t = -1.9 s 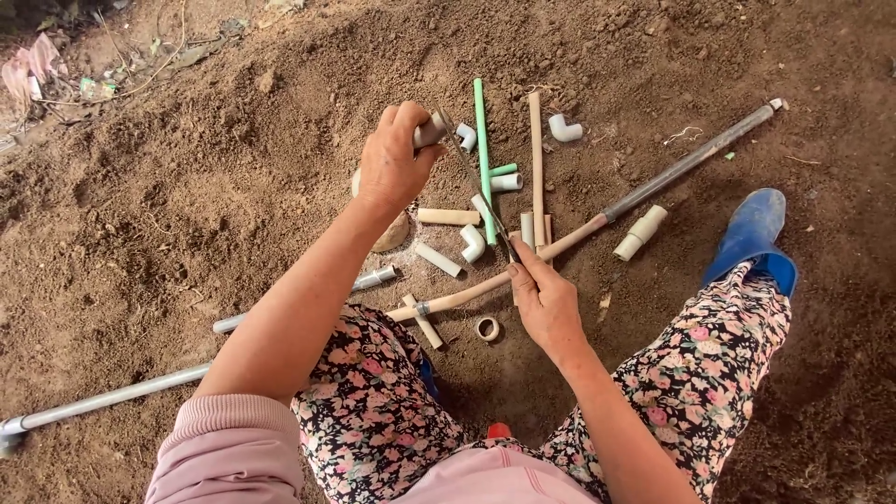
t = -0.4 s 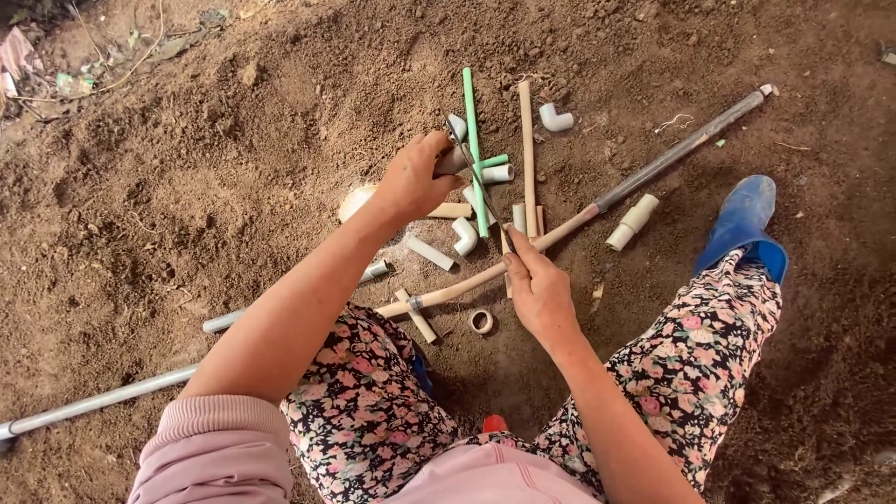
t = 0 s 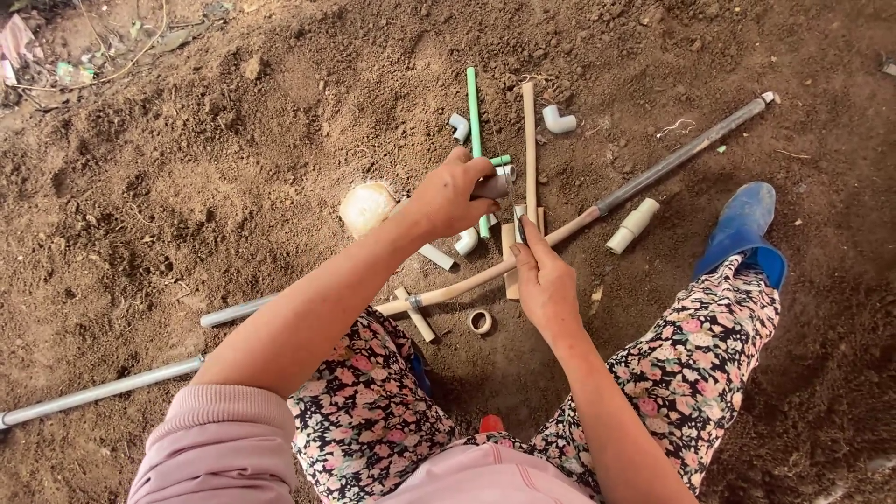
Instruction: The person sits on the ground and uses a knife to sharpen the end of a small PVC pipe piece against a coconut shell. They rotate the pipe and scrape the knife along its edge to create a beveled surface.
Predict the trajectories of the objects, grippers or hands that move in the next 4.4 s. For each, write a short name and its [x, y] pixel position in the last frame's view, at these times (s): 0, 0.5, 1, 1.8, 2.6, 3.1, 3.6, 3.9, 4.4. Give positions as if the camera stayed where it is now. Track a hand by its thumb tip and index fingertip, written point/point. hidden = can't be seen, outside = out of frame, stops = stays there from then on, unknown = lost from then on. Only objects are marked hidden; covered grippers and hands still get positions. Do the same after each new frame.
grey PVC pipe piece: [487, 186] [435, 145] [435, 145] [424, 145] [470, 170] [467, 166] [468, 167] [451, 140] [487, 178]
long knife with black handle: [514, 204] [483, 193] [480, 194] [472, 196] [502, 197] [505, 201] [504, 198] [496, 201] [512, 196]
left hand: [498, 208]/[490, 180] [445, 165]/[435, 136] [449, 171]/[436, 143] [444, 166]/[431, 141] [476, 189]/[468, 160] [477, 182]/[465, 164] [488, 198]/[465, 159] [464, 160]/[449, 139] [491, 203]/[485, 177]
right hand: [516, 247]/[523, 221] [500, 261]/[503, 233] [505, 265]/[506, 236] [501, 262]/[499, 238] [512, 248]/[516, 223] [515, 248]/[517, 224] [519, 249]/[522, 223] [509, 256]/[512, 229] [520, 246]/[525, 217]

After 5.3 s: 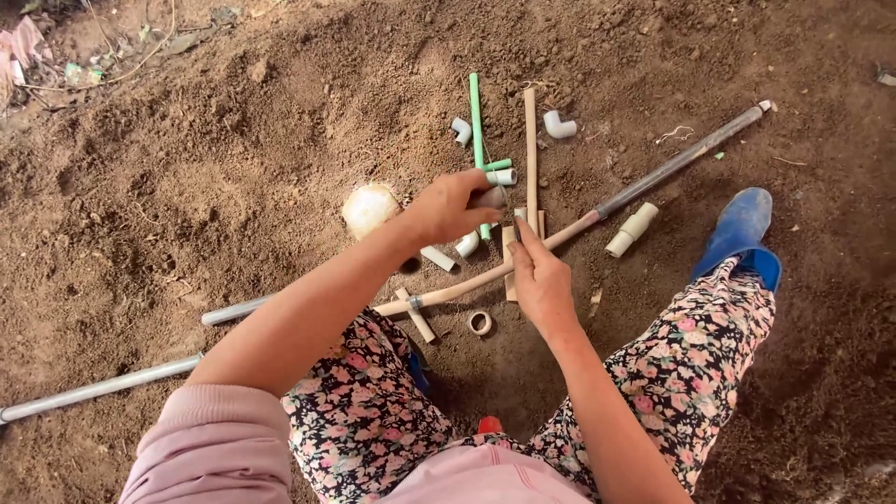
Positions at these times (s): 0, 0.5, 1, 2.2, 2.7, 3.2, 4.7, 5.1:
grey PVC pipe piece: [486, 199] [478, 198] [483, 194] [451, 143] [447, 147] [434, 141] [394, 126] [395, 126]
long knife with black handle: [510, 207] [500, 213] [508, 208] [493, 210] [493, 212] [483, 212] [466, 212] [462, 204]
left hand: [500, 226]/[489, 203] [489, 221]/[476, 211] [492, 221]/[480, 201] [462, 168]/[452, 143] [465, 170]/[455, 148] [448, 171]/[435, 145] [416, 147]/[399, 128] [413, 149]/[396, 133]
right hand: [515, 247]/[516, 222] [506, 255]/[508, 232] [511, 248]/[516, 223] [509, 255]/[503, 229] [504, 258]/[501, 235] [503, 264]/[497, 240] [497, 277]/[496, 252] [502, 271]/[498, 249]

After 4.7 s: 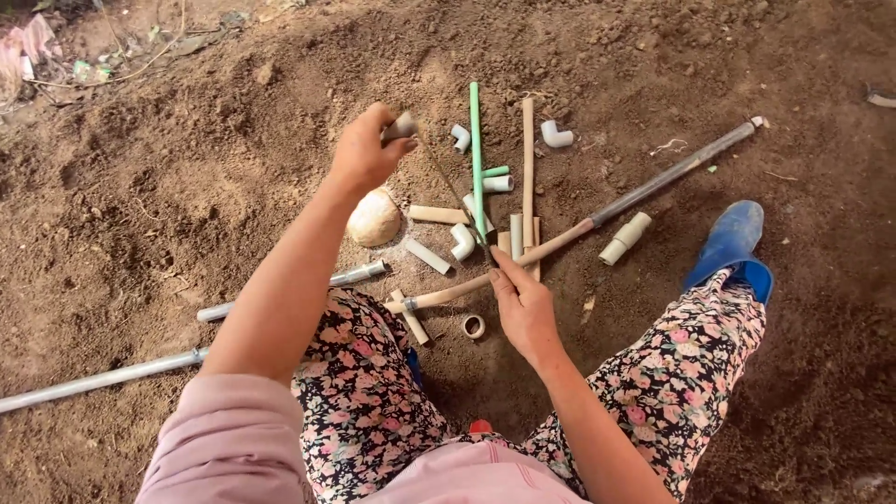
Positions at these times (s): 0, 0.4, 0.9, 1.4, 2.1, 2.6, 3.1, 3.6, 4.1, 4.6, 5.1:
grey PVC pipe piece: [396, 129] [397, 129] [393, 128] [436, 158] [440, 156] [489, 179] [485, 179] [480, 179] [461, 169] [453, 176] [470, 170]
long knife with black handle: [463, 213] [460, 206] [474, 220] [478, 210] [484, 211] [515, 205] [511, 208] [503, 213] [494, 212] [491, 216] [502, 210]
left hand: [417, 150]/[401, 130] [414, 151]/[398, 135] [412, 145]/[394, 134] [455, 186]/[444, 174] [460, 183]/[449, 170] [503, 199]/[491, 177] [490, 198]/[481, 175] [484, 196]/[477, 184] [471, 191]/[462, 172] [466, 190]/[460, 185] [477, 194]/[468, 173]
right hand: [493, 277]/[492, 253] [498, 272]/[495, 250] [510, 276]/[507, 260] [505, 270]/[505, 245] [508, 267]/[508, 244] [526, 253]/[527, 229] [518, 253]/[520, 231] [505, 256]/[507, 236] [502, 257]/[506, 235] [502, 261]/[506, 240] [507, 255]/[509, 235]

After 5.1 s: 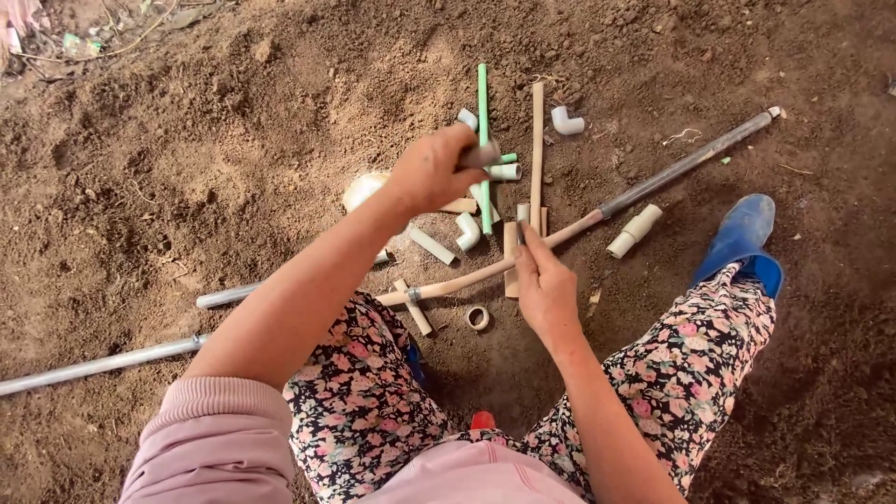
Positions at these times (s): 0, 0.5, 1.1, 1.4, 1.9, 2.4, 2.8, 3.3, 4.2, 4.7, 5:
grey PVC pipe piece: [476, 157] [471, 163] [487, 186] [491, 178] [433, 130] [480, 147] [472, 157] [493, 168] [445, 137] [424, 129] [492, 190]
long knife with black handle: [510, 200] [505, 207] [510, 198] [512, 196] [480, 207] [508, 198] [500, 198] [516, 201] [487, 205] [546, 191] [599, 159]
left hand: [483, 183]/[474, 160] [480, 192]/[471, 177] [497, 209]/[493, 190] [501, 198]/[489, 190] [443, 148]/[430, 144] [485, 165]/[476, 160] [480, 176]/[466, 160] [497, 188]/[484, 167] [459, 160]/[441, 140] [444, 155]/[427, 138] [502, 217]/[499, 187]
right hand: [514, 248]/[516, 227] [506, 254]/[512, 231] [515, 246]/[517, 225] [513, 245]/[516, 220] [501, 270]/[501, 242] [515, 252]/[517, 224] [509, 253]/[511, 223] [511, 242]/[516, 215] [501, 260]/[501, 235] [531, 245]/[535, 224] [543, 238]/[543, 229]

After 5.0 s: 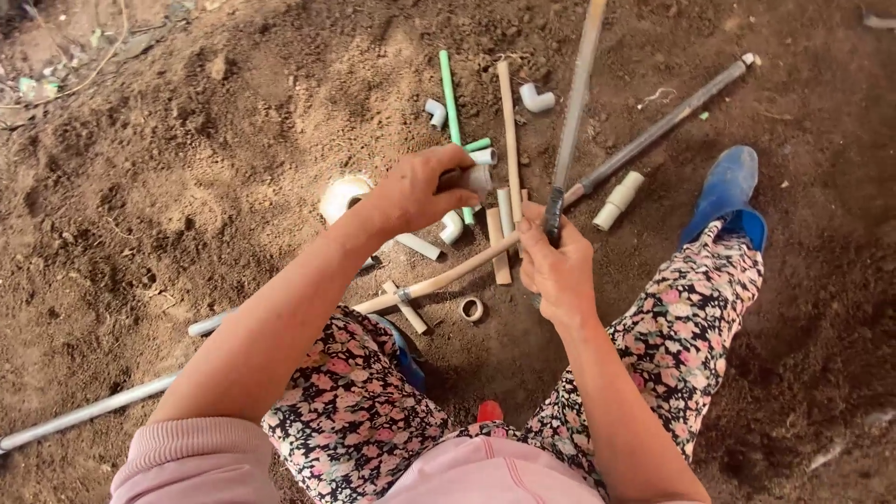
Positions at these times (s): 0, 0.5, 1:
grey PVC pipe piece: [466, 179] [498, 217] [486, 198]
long knife with black handle: [570, 133] [560, 147] [537, 170]
left hand: [480, 206]/[473, 175] [503, 242]/[506, 209] [497, 221]/[497, 194]
right hand: [523, 222]/[522, 212] [508, 235]/[525, 214] [496, 231]/[524, 202]

